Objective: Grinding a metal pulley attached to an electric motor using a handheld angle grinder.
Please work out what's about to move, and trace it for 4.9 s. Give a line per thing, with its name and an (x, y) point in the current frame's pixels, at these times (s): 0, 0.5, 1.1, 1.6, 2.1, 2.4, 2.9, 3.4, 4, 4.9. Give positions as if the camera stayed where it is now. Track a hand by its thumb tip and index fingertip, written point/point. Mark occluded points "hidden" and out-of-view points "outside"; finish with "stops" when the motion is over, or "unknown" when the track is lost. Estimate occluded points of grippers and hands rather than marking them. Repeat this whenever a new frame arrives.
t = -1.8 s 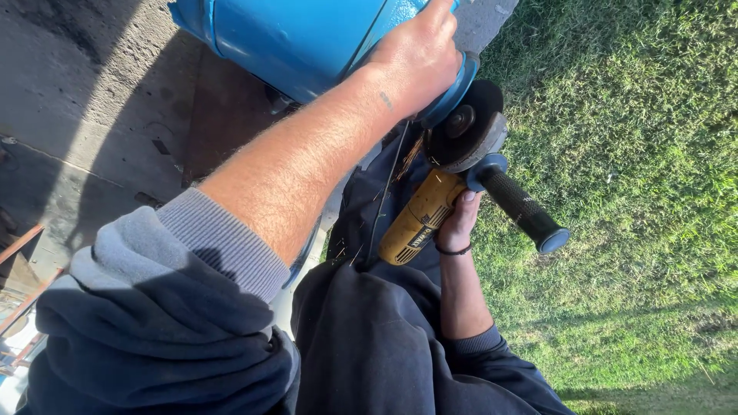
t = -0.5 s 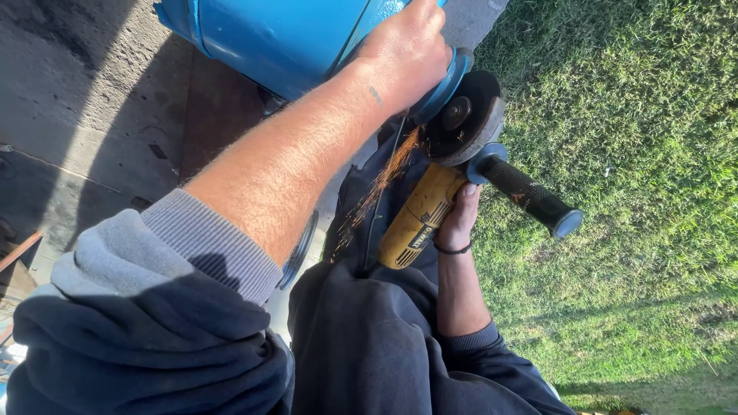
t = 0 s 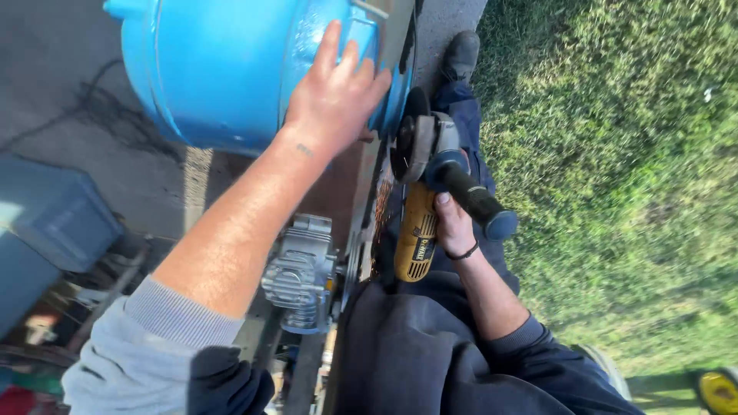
yellow angle grinder: (424, 187) (442, 177) (437, 193) (435, 193) (432, 215) (436, 211) (430, 194) (437, 187) (447, 179) (450, 178)
left hand: (359, 129)/(381, 74) (372, 127)/(405, 58) (385, 118)/(401, 64) (385, 120)/(400, 64) (384, 98)/(398, 70) (379, 94)/(387, 62) (364, 95)/(358, 73) (355, 103)/(354, 79) (346, 105)/(349, 83) (349, 107)/(355, 81)
right hand: (443, 196)/(438, 173) (430, 199)/(466, 146) (426, 225)/(446, 169) (432, 216)/(455, 168) (461, 178)/(427, 185) (451, 216)/(434, 206) (454, 203)/(442, 178) (458, 199)/(453, 175) (472, 193)/(464, 184) (475, 196)/(468, 197)

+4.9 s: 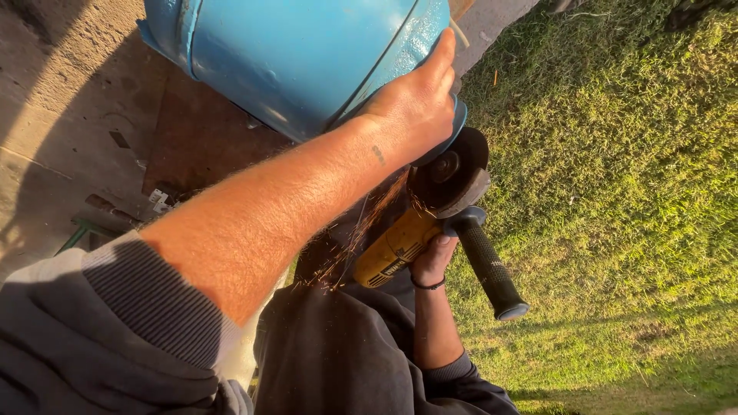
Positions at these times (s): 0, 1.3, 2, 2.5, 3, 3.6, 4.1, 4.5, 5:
yellow angle grinder: (426, 214) (425, 214) (429, 250) (438, 271) (431, 260) (443, 249) (445, 246) (441, 243) (451, 252)
left hand: (397, 118)/(415, 96) (403, 116)/(418, 95) (401, 101)/(399, 91) (347, 100)/(378, 61) unknown
right hand: (445, 240)/(431, 236) (446, 237)/(438, 222) (455, 277)/(436, 232) (449, 297)/(432, 251) (449, 279)/(420, 246) (466, 269)/(430, 237) (468, 266)/(433, 235) (464, 261)/(428, 232) (466, 276)/(436, 236)

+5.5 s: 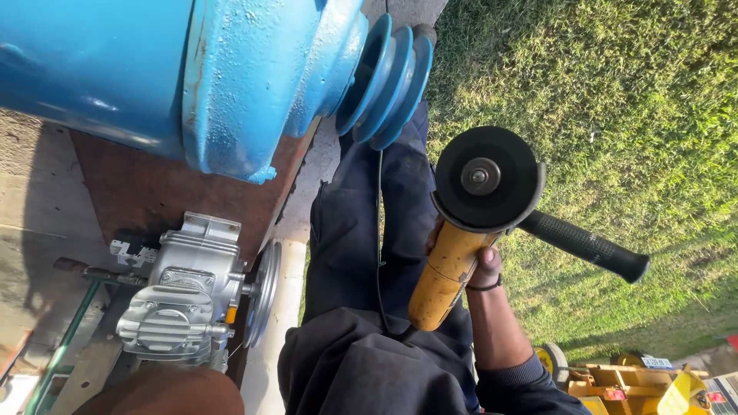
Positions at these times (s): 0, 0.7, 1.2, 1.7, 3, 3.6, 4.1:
yellow angle grinder: (467, 231) (472, 226) (475, 223) (474, 222) (450, 232) (461, 236) (480, 236)
right hand: (488, 255)/(444, 212) (501, 244)/(451, 204) (506, 240)/(455, 208) (506, 239)/(455, 206) (481, 251)/(432, 216) (502, 259)/(443, 213) (520, 260)/(463, 213)

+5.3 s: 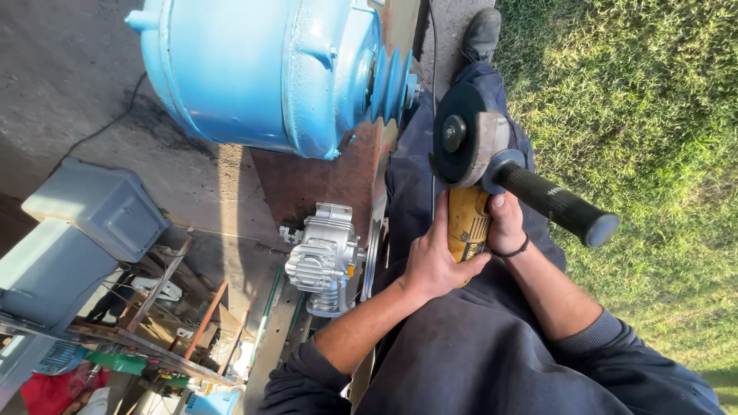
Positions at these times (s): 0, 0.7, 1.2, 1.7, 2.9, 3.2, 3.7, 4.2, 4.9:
yellow angle grinder: (470, 188) (458, 177) (444, 170) (437, 166) (437, 157) (432, 154) stops
left hand: (487, 258)/(439, 189) (379, 110)/(389, 38) (369, 88)/(389, 30) (371, 69)/(383, 34) (369, 73)/(381, 29) (369, 66)/(379, 21) (374, 65)/(379, 21) stops
right hand: (501, 199)/(467, 162) (489, 179)/(467, 144) (467, 173)/(446, 145) (457, 171)/(445, 139) (454, 158)/(447, 130) (451, 158)/(449, 123) (448, 158)/(444, 125) stops

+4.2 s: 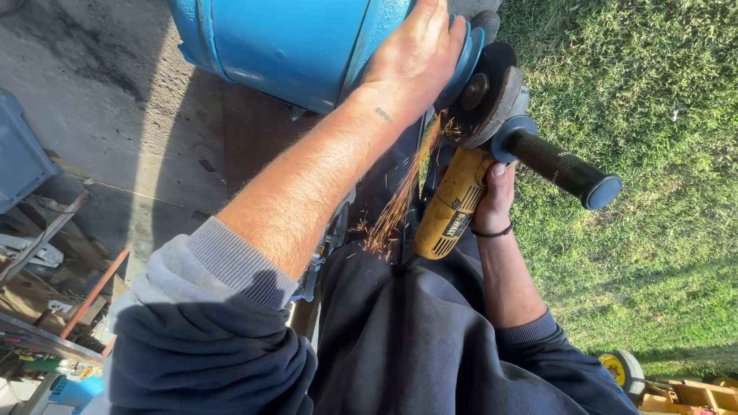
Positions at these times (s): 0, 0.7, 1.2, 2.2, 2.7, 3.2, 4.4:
left hand: (433, 55)/(461, 7) (437, 55)/(463, 8) (438, 50)/(457, 6) (438, 53)/(459, 8) (441, 51)/(453, 11) (435, 57)/(465, 8) (439, 46)/(439, 14)

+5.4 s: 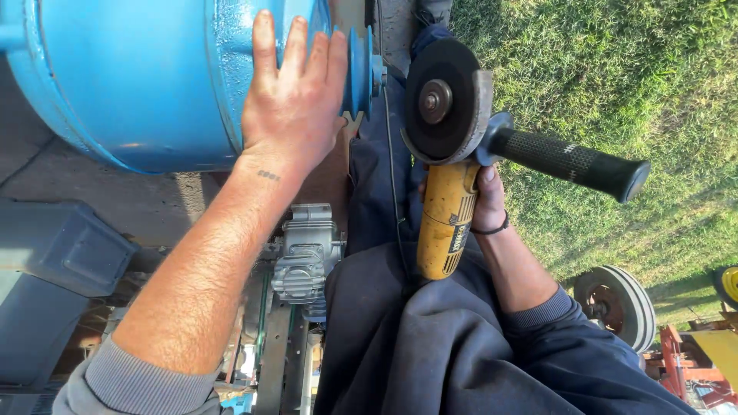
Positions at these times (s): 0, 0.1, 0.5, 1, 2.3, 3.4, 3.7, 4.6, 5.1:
yellow angle grinder: (452, 171) (452, 172) (431, 167) (420, 168) (410, 170) stops
left hand: (329, 108)/(336, 29) (327, 109)/(335, 28) (329, 89)/(332, 30) (331, 81)/(334, 26) (331, 73)/(331, 18) (324, 70)/(331, 13) (319, 78)/(331, 13) stops
right hand: (495, 174)/(442, 148) (493, 174)/(441, 147) (465, 171)/(431, 139) (447, 175)/(421, 147) (431, 182)/(419, 138) stops

